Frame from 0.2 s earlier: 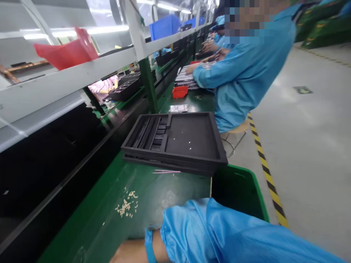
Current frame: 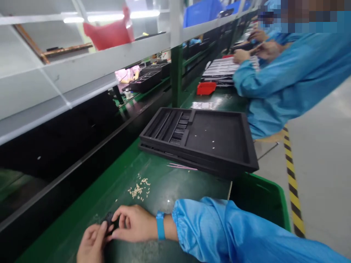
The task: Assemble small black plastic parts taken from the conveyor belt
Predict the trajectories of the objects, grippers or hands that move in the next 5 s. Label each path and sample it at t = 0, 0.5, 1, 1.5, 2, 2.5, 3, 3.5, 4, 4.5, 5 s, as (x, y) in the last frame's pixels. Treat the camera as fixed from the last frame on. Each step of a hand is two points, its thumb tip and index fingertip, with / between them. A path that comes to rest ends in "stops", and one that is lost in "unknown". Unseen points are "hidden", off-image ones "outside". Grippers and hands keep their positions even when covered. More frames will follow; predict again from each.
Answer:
small black plastic part: (111, 224) (121, 232) (124, 231) (128, 226) (123, 230) (124, 229) (126, 227) outside outside outside outside
small black plastic part: outside outside outside outside outside outside outside outside outside outside (61, 253)
left hand: (104, 222)/(100, 227) (122, 227)/(123, 224) (125, 231)/(130, 235) (127, 231)/(131, 234) (125, 228)/(126, 222) (126, 230)/(130, 225) (127, 232)/(131, 233) outside outside outside (37, 260)/(26, 260)
right hand: (113, 238)/(111, 222) (123, 217)/(121, 214) (121, 229)/(112, 230) (126, 227)/(115, 229) (128, 216)/(121, 220) (123, 228)/(116, 227) (124, 231)/(118, 229) outside outside outside outside

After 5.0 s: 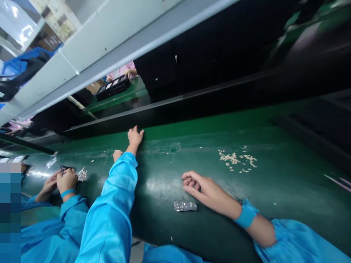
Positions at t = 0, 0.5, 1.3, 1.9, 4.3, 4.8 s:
small black plastic part: (167, 138) (185, 144) (202, 158) (210, 159) hidden hidden
left hand: (142, 132)/(138, 128) (184, 142)/(183, 144) (202, 165)/(202, 170) (202, 165)/(198, 171) unknown
right hand: (184, 188)/(182, 183) (201, 158)/(202, 158) (202, 161)/(194, 155) (204, 162)/(196, 157) (183, 177)/(184, 178) (185, 196)/(191, 205)

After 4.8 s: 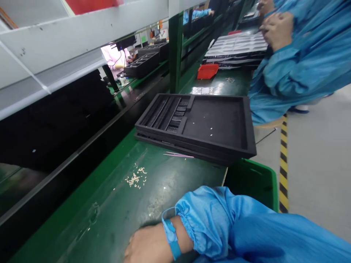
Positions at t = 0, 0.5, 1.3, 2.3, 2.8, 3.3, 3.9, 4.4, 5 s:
small black plastic part: outside outside outside outside outside outside outside (135, 248) (202, 126)
small black plastic part: outside outside outside outside outside outside outside (133, 248) (201, 125)
small black plastic part: hidden outside (126, 227) hidden hidden hidden hidden hidden hidden
right hand: outside outside (133, 224)/(131, 223) (181, 97)/(179, 95) unknown

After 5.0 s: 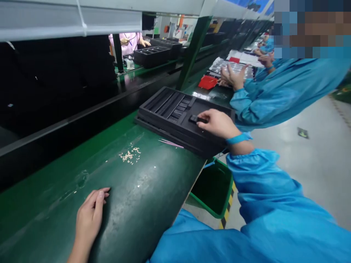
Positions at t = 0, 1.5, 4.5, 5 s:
small black plastic part: (197, 121) hidden (189, 128) (189, 128)
small black plastic part: (197, 119) hidden (189, 127) (189, 127)
left hand: (103, 193)/(107, 191) (91, 193)/(102, 189) (80, 183)/(86, 173) (81, 180)/(84, 174)
right hand: (196, 125)/(195, 121) (180, 131)/(179, 120) (100, 224)/(97, 222) unknown

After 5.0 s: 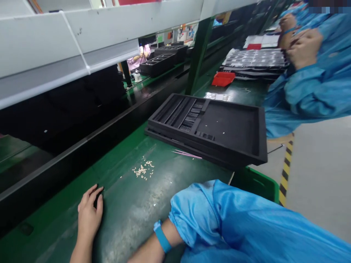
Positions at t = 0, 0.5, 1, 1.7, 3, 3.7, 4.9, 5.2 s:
small black plastic part: (26, 229) (26, 229) (47, 221) (70, 212) (122, 202) (121, 203) (123, 199) (124, 201)
left hand: (101, 195)/(103, 189) (100, 192)/(101, 187) (66, 208)/(66, 201) (78, 201)/(74, 198) (131, 200)/(133, 199) (131, 200)/(134, 207) (132, 200)/(134, 198) (131, 200)/(135, 200)

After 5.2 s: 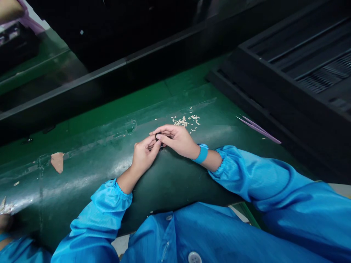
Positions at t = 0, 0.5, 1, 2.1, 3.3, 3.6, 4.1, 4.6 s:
small black plastic part: (159, 139) (157, 138) (154, 141) (153, 180) (153, 175) stops
small black plastic part: (49, 129) (49, 129) (49, 129) (77, 114) (163, 136) (163, 136) (167, 135) (162, 135)
left hand: (161, 141)/(163, 143) (161, 139)/(160, 134) (154, 136)/(153, 140) (79, 121)/(84, 116) (162, 137)/(164, 137) (162, 138)/(165, 138) (163, 139)/(164, 139) (164, 136)/(162, 132)
right hand: (157, 137)/(153, 135) (157, 138)/(153, 130) (157, 144)/(157, 145) (153, 183)/(152, 180) (160, 133)/(152, 130) (162, 134)/(153, 131) (165, 134)/(155, 131) (169, 129)/(161, 128)

